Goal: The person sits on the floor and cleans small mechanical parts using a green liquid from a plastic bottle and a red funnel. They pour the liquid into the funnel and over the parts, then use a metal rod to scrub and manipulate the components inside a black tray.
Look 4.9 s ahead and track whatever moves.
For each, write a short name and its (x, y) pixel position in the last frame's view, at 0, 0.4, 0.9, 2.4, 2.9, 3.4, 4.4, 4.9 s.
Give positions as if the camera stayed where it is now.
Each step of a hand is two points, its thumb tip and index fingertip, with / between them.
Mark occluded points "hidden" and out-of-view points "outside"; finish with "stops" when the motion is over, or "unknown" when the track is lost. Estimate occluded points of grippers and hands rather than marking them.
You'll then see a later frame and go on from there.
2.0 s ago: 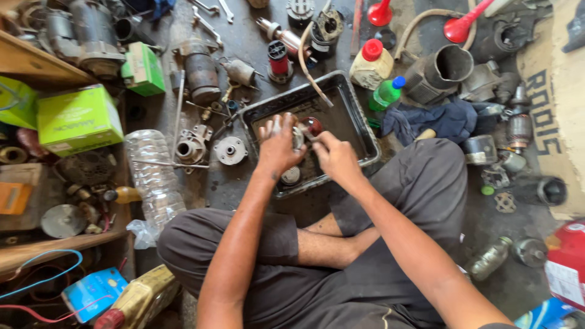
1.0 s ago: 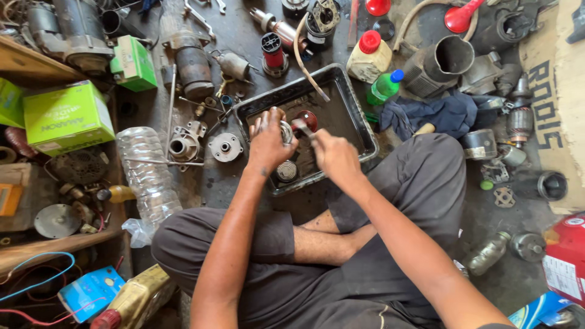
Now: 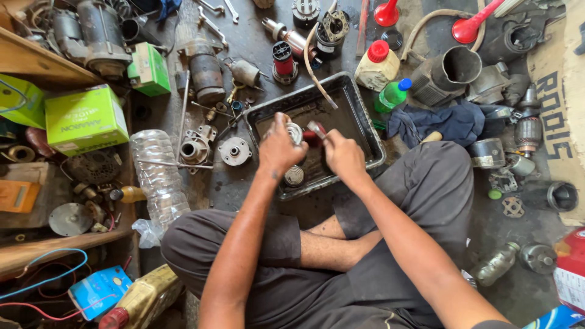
small metal cleaning brush: (320, 133) (316, 132) (329, 142) (309, 143) (308, 147) (334, 146) (313, 152) (317, 145)
left hand: (303, 142)/(285, 119) (304, 144)/(287, 118) (304, 142)/(286, 118) (287, 119)/(273, 123) (294, 122)/(281, 123) (298, 149)/(289, 122) (297, 143)/(297, 127) (302, 146)/(295, 127)
right hand: (319, 141)/(321, 139) (327, 139)/(327, 137) (330, 143)/(334, 142) (315, 153)/(317, 152) (312, 152)/(315, 147) (339, 151)/(342, 148) (312, 154)/(310, 148) (322, 159)/(323, 151)

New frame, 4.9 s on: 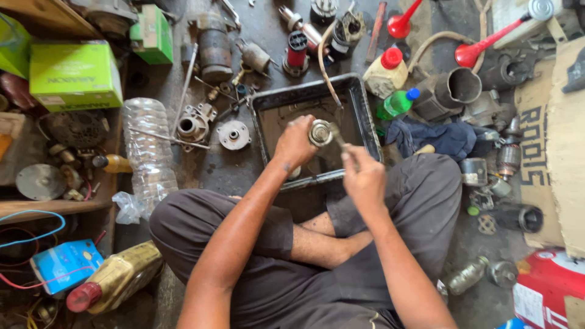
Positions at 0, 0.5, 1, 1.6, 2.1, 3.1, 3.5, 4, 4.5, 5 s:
red trumpet horn with metal base and bracket: (320, 134) (315, 136) (331, 126) (325, 133) (329, 144) (323, 146) (317, 148) stops
small metal cleaning brush: (340, 141) (339, 146) (357, 141) (344, 155) (329, 155) (346, 151) (342, 144) (326, 121) (319, 131) (327, 114)
left hand: (320, 140)/(316, 120) (319, 156)/(298, 138) (316, 147)/(311, 124) (310, 151)/(300, 124) (308, 145)/(298, 110) (312, 150)/(299, 109) (306, 139)/(300, 118) stops
right hand: (343, 155)/(345, 148) (345, 150)/(347, 147) (360, 149)/(363, 145) (346, 160)/(349, 155) (336, 166)/(338, 158) (353, 156)/(358, 154) (351, 144)/(358, 141) (330, 128)/(335, 129) (329, 128)/(335, 128) (334, 125)/(340, 128)

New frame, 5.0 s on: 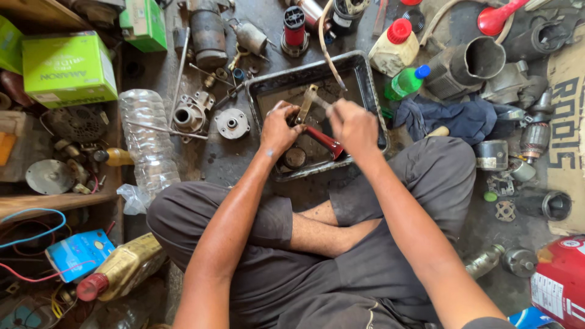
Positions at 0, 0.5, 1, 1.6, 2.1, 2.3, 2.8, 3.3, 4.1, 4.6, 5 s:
small metal cleaning brush: (322, 102) (341, 109) (336, 136) (317, 141) (300, 135) (295, 134) (303, 134) (355, 135) (326, 115) (317, 117) (330, 115)
left hand: (305, 130)/(298, 110) (303, 126)/(300, 110) (293, 120)/(294, 111) (286, 127)/(282, 114) (287, 126)/(282, 118) (285, 126)/(282, 118) (286, 133)/(289, 116) (295, 122)/(288, 111) (293, 118)/(313, 100) stops
right hand: (329, 114)/(336, 116) (346, 118)/(354, 119) (345, 140)/(352, 137) (323, 148)/(323, 137) (301, 148)/(300, 137) (299, 148)/(299, 138) (298, 148)/(298, 137) (360, 143)/(357, 136) (339, 121)/(333, 116) (331, 120)/(326, 116) (346, 117)/(343, 112)

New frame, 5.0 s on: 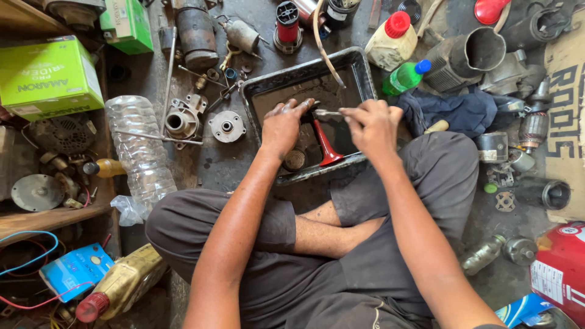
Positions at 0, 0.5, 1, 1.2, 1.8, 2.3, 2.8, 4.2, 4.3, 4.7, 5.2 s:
red trumpet horn with metal base and bracket: (321, 135) (322, 134) (332, 142) (304, 114) (283, 117) (278, 119) (290, 120) (304, 120) (304, 119) (302, 111) (339, 70)
small metal cleaning brush: (331, 113) (342, 131) (356, 136) (340, 143) (330, 142) (322, 128) (324, 138) (344, 164) (342, 156) (334, 147) (367, 118)
left hand: (292, 117)/(310, 98) (292, 124)/(302, 94) (324, 145)/(333, 137) (313, 120)/(308, 106) (298, 99)/(289, 104) (298, 106)/(291, 111) (314, 106)/(306, 108) (327, 131)/(326, 126) (324, 129)/(325, 126) (328, 117)/(326, 111) (326, 134)/(358, 90)
right hand: (347, 115)/(344, 110) (354, 133)/(351, 126) (360, 139)/(361, 133) (350, 146)/(351, 142) (341, 156)/(337, 145) (327, 151)/(325, 140) (331, 164)/(327, 146) (355, 180)/(352, 166) (342, 174)/(339, 162) (341, 161)/(341, 150) (372, 132)/(372, 125)

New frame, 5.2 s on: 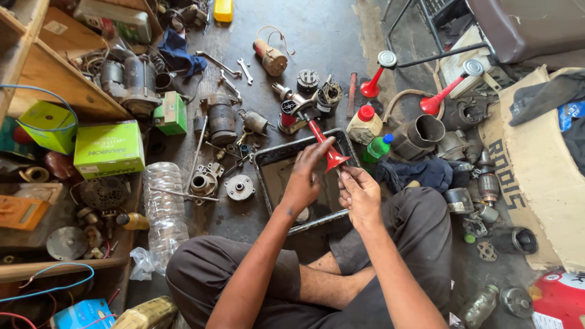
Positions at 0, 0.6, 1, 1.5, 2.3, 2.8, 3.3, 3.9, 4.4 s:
red trumpet horn with metal base and bracket: (316, 132) (293, 172) (294, 174) (267, 162) (271, 161) (266, 161) (275, 165) (265, 163) (272, 163)
small metal cleaning brush: (341, 168) (310, 191) (307, 195) (315, 192) (320, 184) (285, 194) (288, 192) (281, 194) (291, 186)
left hand: (311, 178)/(330, 142) (279, 151)/(290, 152) (282, 152)/(295, 154) (249, 149)/(261, 153) (255, 145)/(269, 145) (247, 148)/(263, 146) (257, 150)/(274, 147) (248, 153)/(262, 148) (254, 155)/(268, 152)
right hand: (345, 178)/(345, 173) (313, 203)/(309, 192) (311, 204)/(308, 196) (330, 208)/(327, 195) (326, 192)/(323, 180) (294, 212)/(291, 198) (295, 194)/(296, 187) (293, 212)/(290, 197) (306, 205)/(301, 189)

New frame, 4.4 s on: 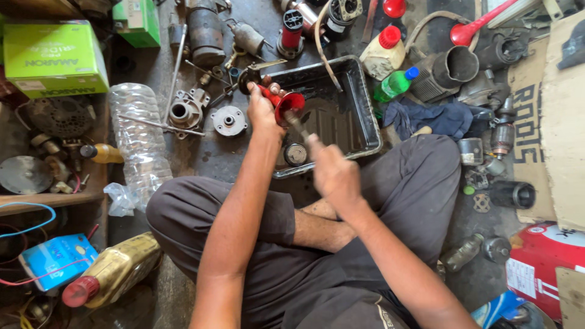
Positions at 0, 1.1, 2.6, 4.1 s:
red trumpet horn with metal base and bracket: (271, 96) (280, 98) (294, 102) (286, 97)
small metal cleaning brush: (301, 129) (327, 142) (313, 130) (336, 125)
left hand: (249, 85)/(268, 82) (266, 72)/(278, 75) (291, 88)/(293, 93) (280, 80)/(285, 86)
right hand: (317, 153)/(313, 134) (346, 154)/(343, 143) (331, 143)/(330, 132) (351, 140)/(351, 126)

